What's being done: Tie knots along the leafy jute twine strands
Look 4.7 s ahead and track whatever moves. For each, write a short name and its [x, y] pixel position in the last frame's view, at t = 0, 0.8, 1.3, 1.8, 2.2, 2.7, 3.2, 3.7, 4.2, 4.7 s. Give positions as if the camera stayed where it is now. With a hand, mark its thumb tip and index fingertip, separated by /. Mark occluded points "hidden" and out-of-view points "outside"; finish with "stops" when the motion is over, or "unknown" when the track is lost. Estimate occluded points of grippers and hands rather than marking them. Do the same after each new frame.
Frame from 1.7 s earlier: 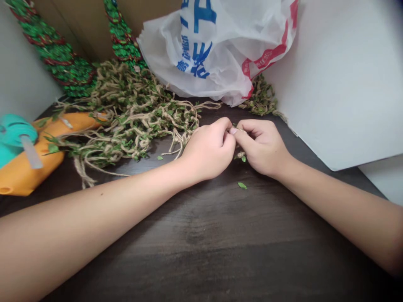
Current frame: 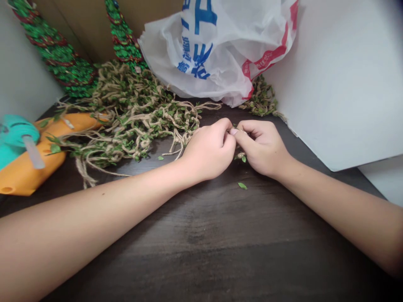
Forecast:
leafy jute twine strand: [238, 144] [238, 144] [238, 144] [246, 137] [251, 134] [253, 124] [241, 142] [237, 131] [237, 124] [235, 140]
left hand: [229, 134]/[231, 142] [229, 134]/[232, 142] [230, 134]/[232, 142] [230, 133]/[242, 128] [230, 134]/[247, 121] [226, 132]/[238, 129] [235, 126]/[242, 123] [226, 129]/[231, 136] [240, 120]/[247, 119] [232, 113]/[237, 128]
right hand: [228, 132]/[246, 147] [228, 131]/[246, 147] [228, 131]/[244, 148] [245, 112]/[251, 136] [254, 107]/[256, 133] [270, 101]/[264, 121] [237, 119]/[243, 140] [240, 117]/[239, 126] [234, 123]/[228, 131] [238, 119]/[236, 130]

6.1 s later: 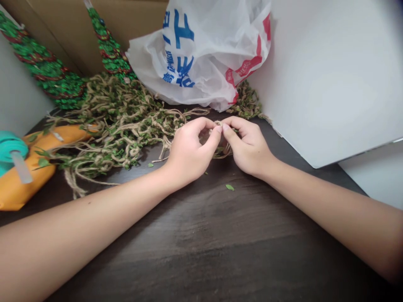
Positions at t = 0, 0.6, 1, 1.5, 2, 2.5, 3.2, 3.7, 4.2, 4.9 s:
leafy jute twine strand: [220, 144] [223, 139] [218, 127] [227, 147] [227, 144] [229, 134] [219, 140] [222, 141] [220, 144] [228, 132]
left hand: [222, 128]/[221, 135] [217, 139]/[213, 144] [211, 137]/[219, 120] [217, 141]/[245, 127] [211, 134]/[223, 132] [221, 133]/[217, 149] [219, 123]/[224, 126] [214, 121]/[221, 127] [218, 123]/[208, 147] [219, 133]/[211, 150]
right hand: [220, 124]/[217, 134] [225, 126]/[226, 135] [225, 124]/[224, 132] [215, 132]/[220, 142] [217, 129]/[217, 135] [223, 122]/[225, 127] [212, 135]/[215, 147] [214, 132]/[212, 137] [219, 136]/[218, 144] [236, 114]/[240, 137]

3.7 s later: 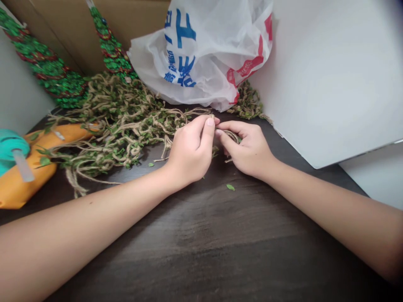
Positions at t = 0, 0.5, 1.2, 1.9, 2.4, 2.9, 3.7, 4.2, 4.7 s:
leafy jute twine strand: [223, 141] [221, 144] [229, 132] [225, 142] [223, 130] [226, 129] [226, 130] [220, 131] [231, 137]
left hand: [215, 121]/[222, 127] [219, 123]/[209, 146] [220, 133]/[212, 150] [210, 134]/[225, 129] [215, 135]/[219, 128] [217, 136]/[222, 130] [221, 131]/[214, 148] [223, 134]/[211, 151] [233, 147]/[230, 156]
right hand: [215, 132]/[212, 137] [220, 136]/[218, 144] [237, 114]/[241, 137] [216, 132]/[216, 134] [223, 129]/[223, 127] [229, 127]/[226, 129] [228, 134]/[214, 113] [222, 126]/[223, 135] [224, 124]/[234, 143]

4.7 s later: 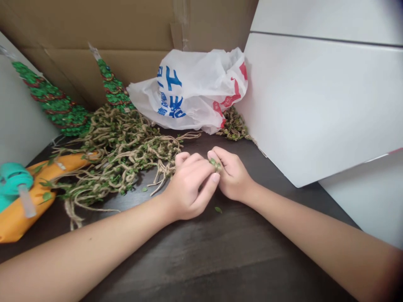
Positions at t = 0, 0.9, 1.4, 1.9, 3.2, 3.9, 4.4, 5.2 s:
leafy jute twine strand: [215, 166] [201, 169] [177, 166] [189, 175] [189, 163] [203, 165] [203, 163] [202, 166]
left hand: [217, 176]/[216, 183] [200, 156]/[200, 161] [117, 94]/[113, 97] [196, 153]/[197, 157] [186, 141]/[180, 135] [198, 162]/[199, 158] [199, 162]/[199, 160] [200, 165]/[201, 165]
right hand: [209, 154]/[219, 169] [216, 150]/[217, 161] [206, 158]/[211, 165] [242, 135]/[240, 154] [211, 160]/[214, 156] [207, 158]/[212, 172] [208, 158]/[201, 159] [205, 161]/[200, 165]

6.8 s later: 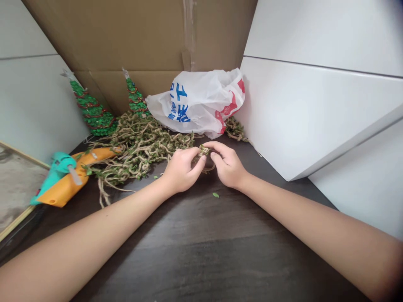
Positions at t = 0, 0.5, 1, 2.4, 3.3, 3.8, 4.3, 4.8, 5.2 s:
leafy jute twine strand: [204, 153] [205, 153] [204, 154] [203, 155] [205, 155] [205, 151] [205, 157] [204, 161] [204, 160]
left hand: [206, 157]/[205, 159] [206, 158]/[205, 157] [206, 158]/[205, 158] [205, 159]/[204, 160] [203, 161]/[205, 161] [201, 157]/[203, 152] [200, 161]/[204, 161] [203, 160]/[201, 163] [207, 162]/[201, 170]
right hand: [211, 152]/[203, 150] [208, 151]/[207, 156] [208, 151]/[206, 156] [208, 152]/[206, 156] [209, 153]/[201, 147] [214, 146]/[215, 158] [210, 153]/[205, 156] [203, 155]/[211, 166] [207, 154]/[208, 161]

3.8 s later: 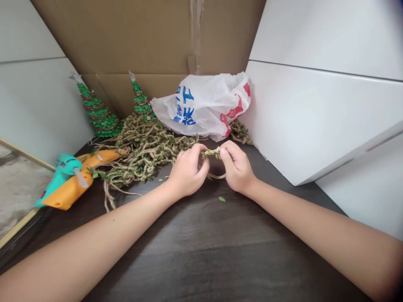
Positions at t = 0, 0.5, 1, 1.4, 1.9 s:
leafy jute twine strand: [212, 154] [211, 160] [211, 164] stops
left hand: [207, 160]/[209, 155] [206, 164]/[209, 164] [209, 163]/[207, 166] [214, 165]/[207, 173] [213, 166]/[208, 173]
right hand: [221, 149]/[222, 161] [216, 156]/[212, 159] [210, 158]/[218, 169] [213, 157]/[214, 165] [214, 159]/[214, 166]

